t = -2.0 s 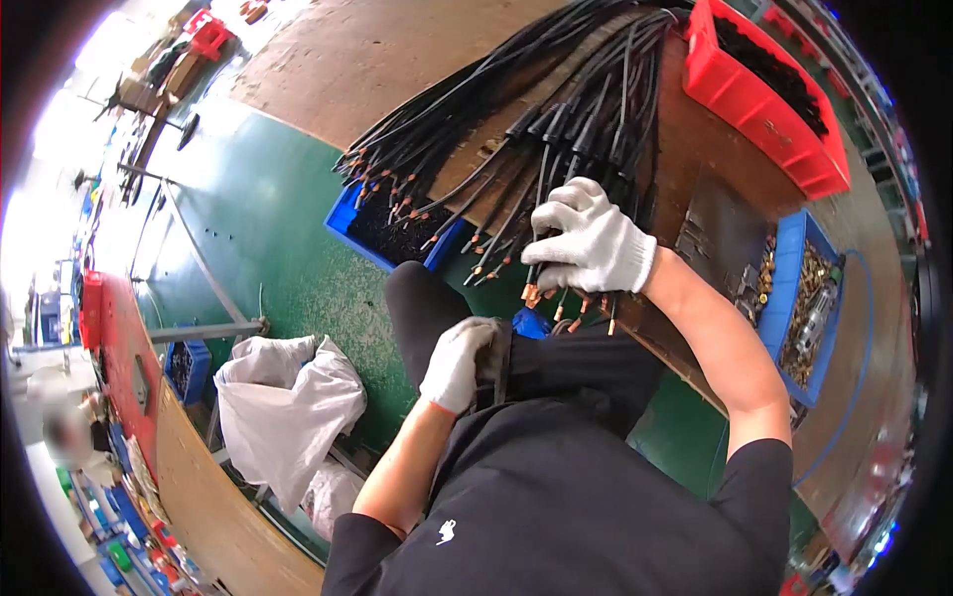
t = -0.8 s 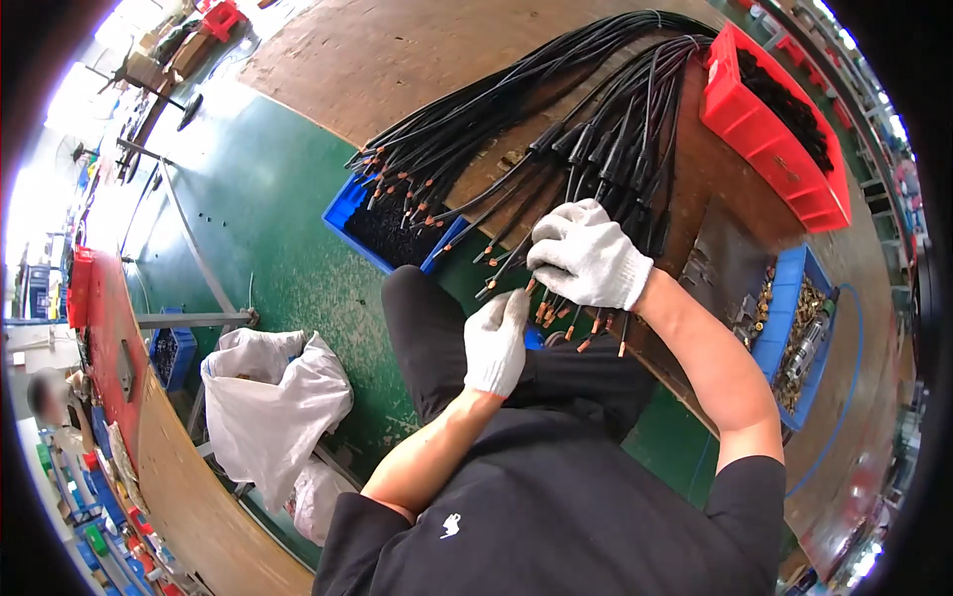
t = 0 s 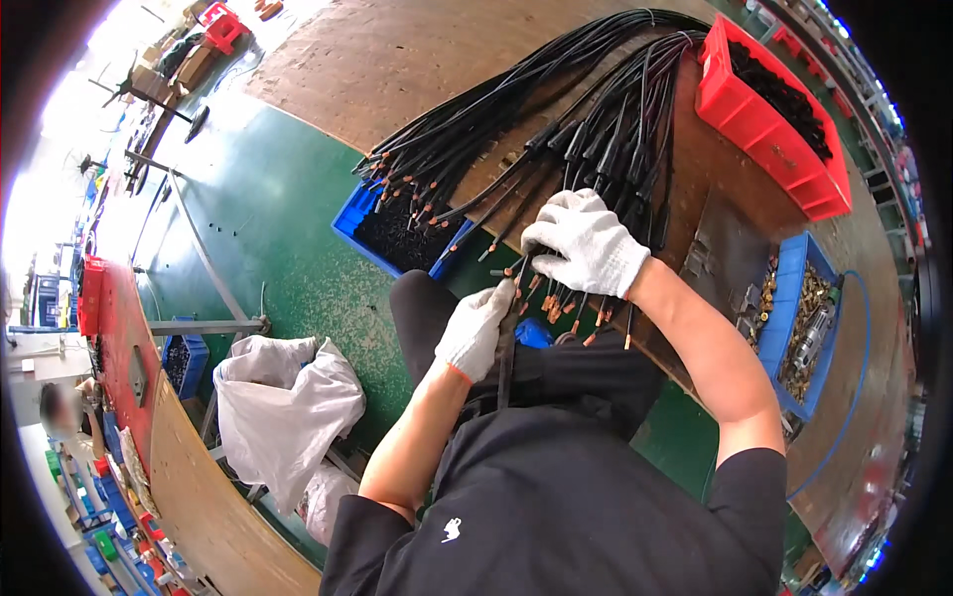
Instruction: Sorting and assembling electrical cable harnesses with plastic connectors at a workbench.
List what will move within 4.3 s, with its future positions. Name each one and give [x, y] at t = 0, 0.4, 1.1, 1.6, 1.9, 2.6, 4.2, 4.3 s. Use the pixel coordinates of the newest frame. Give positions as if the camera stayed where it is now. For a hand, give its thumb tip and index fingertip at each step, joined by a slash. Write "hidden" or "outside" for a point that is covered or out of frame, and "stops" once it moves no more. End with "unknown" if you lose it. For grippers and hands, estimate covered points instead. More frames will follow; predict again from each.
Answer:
bundle of black cables with sleeves: [612, 143] [607, 146] [608, 143] [614, 141] [614, 130] [602, 134] [621, 164] [619, 162]
left hand: [504, 281]/[514, 312] [505, 285]/[516, 311] [480, 244]/[496, 247] [513, 264]/[509, 298] [438, 303]/[454, 309] [469, 250]/[472, 274] [627, 105]/[577, 79] [636, 114]/[582, 80]
right hand: [539, 263]/[536, 248] [540, 263]/[535, 246] [542, 261]/[537, 247] [543, 264]/[528, 241] [529, 228]/[511, 214] [514, 233]/[503, 216] [605, 292]/[618, 281] [599, 290]/[611, 277]

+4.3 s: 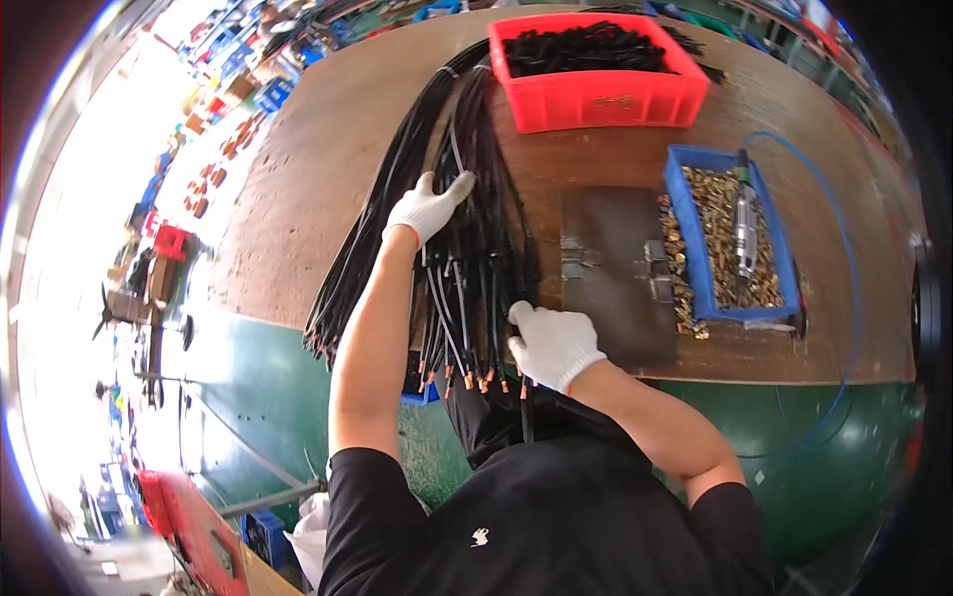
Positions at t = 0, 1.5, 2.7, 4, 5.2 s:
bundle of black cables with sleeves: [472, 231] [475, 209] stops
single black cable with copper tip: hidden [536, 228] [449, 239] stops
left hand: [469, 179]/[427, 175] [530, 303]/[548, 301] [535, 285]/[545, 274] [552, 264]/[558, 251] [553, 262]/[573, 239]
right hand: [518, 339]/[526, 321] [586, 288]/[588, 275] [578, 294]/[582, 287] [722, 205]/[719, 197] unknown

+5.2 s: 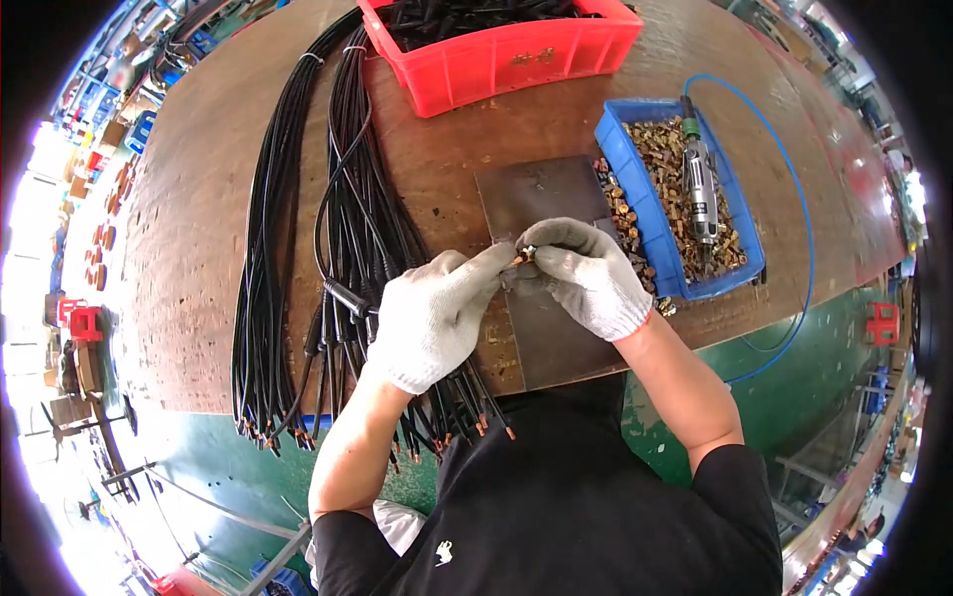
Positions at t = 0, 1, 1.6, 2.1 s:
small brass terminal: hidden [526, 261] [502, 256] [502, 259]
left hand: [483, 285]/[503, 251] [487, 289]/[506, 259] [482, 269]/[482, 258] [485, 269]/[482, 266]

